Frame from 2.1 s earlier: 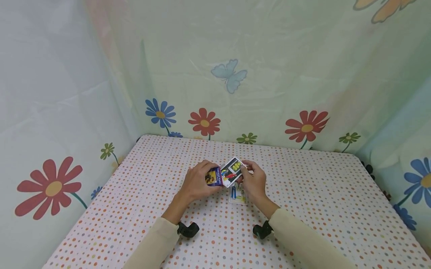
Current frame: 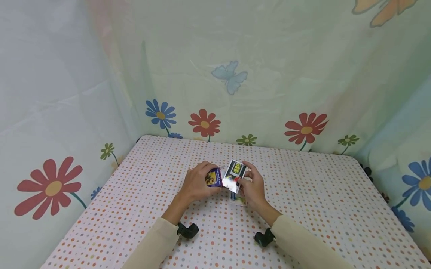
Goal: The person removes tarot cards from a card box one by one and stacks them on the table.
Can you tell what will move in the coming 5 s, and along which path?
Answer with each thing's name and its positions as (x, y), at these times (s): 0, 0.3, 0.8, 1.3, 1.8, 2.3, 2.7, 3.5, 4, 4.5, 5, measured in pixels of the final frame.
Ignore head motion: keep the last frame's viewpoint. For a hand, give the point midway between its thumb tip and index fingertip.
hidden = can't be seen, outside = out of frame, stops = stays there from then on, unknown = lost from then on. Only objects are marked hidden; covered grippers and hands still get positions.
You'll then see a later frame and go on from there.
black tarot card with yellow window: (234, 176) (237, 179) (237, 186) (238, 189) (237, 191) (236, 192) (238, 192) (237, 191) (233, 195) stops
right hand: (251, 170) (254, 171) (253, 176) (251, 179) (251, 181) (251, 183) (251, 183) (251, 180) (247, 172) (239, 173) (233, 176)

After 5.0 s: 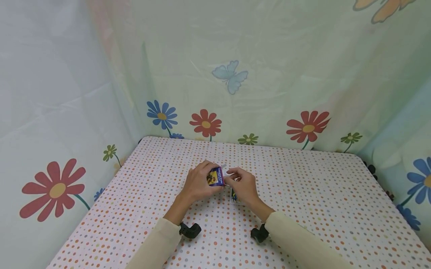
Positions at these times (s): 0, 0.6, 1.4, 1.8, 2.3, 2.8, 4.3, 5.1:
tarot card with black-cloaked figure and yellow base: hidden hidden (224, 174) (225, 174) (226, 175) (228, 176) (233, 176) (234, 175)
right hand: (235, 175) (235, 178) (235, 180) (236, 179) (239, 177) (241, 175) (253, 174) (255, 171)

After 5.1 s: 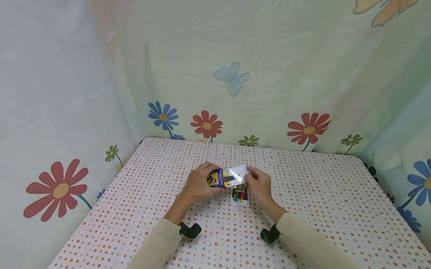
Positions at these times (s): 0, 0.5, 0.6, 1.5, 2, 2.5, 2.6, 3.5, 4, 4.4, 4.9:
tarot card with black-cloaked figure and yellow base: (235, 176) (235, 175) (235, 175) (235, 177) (234, 175) (233, 174) (234, 174) (237, 177) (240, 181) (240, 184) (241, 187)
right hand: (256, 172) (256, 169) (256, 168) (253, 167) (247, 169) (247, 170) (247, 170) (253, 171) (256, 173) (255, 176) (255, 177)

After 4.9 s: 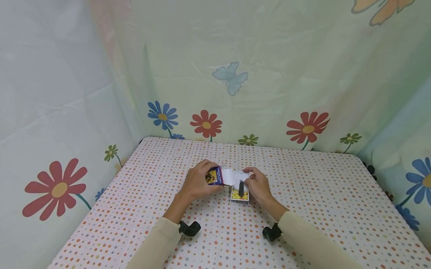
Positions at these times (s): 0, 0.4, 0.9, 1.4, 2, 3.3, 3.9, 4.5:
right hand: (255, 176) (253, 178) (252, 179) (252, 182) (252, 183) (243, 184) stops

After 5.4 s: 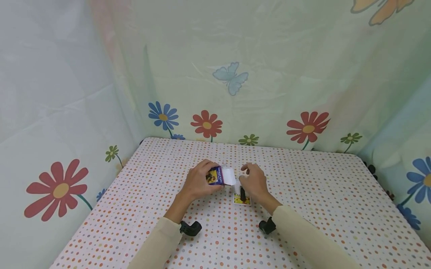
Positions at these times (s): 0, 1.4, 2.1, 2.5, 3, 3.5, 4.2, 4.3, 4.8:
tarot card with red heart: hidden hidden (225, 175) (226, 175) (228, 176) (230, 176) (233, 174) stops
right hand: (251, 174) (235, 178) (236, 180) (236, 179) (239, 178) (244, 175) (250, 171) (250, 170) (254, 166)

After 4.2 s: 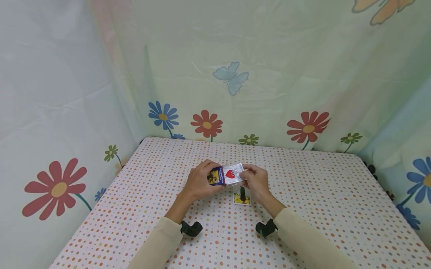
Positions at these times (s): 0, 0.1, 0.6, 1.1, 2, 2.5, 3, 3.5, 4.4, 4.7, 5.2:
tarot card with red heart: (233, 174) (234, 173) (235, 172) (236, 173) (235, 172) (234, 171) (235, 172) (239, 176) (241, 187) (243, 188) (242, 190)
right hand: (250, 171) (250, 170) (254, 166) (253, 163) (247, 166) (248, 166) (250, 167) (256, 171) (257, 178) (258, 178) (256, 181)

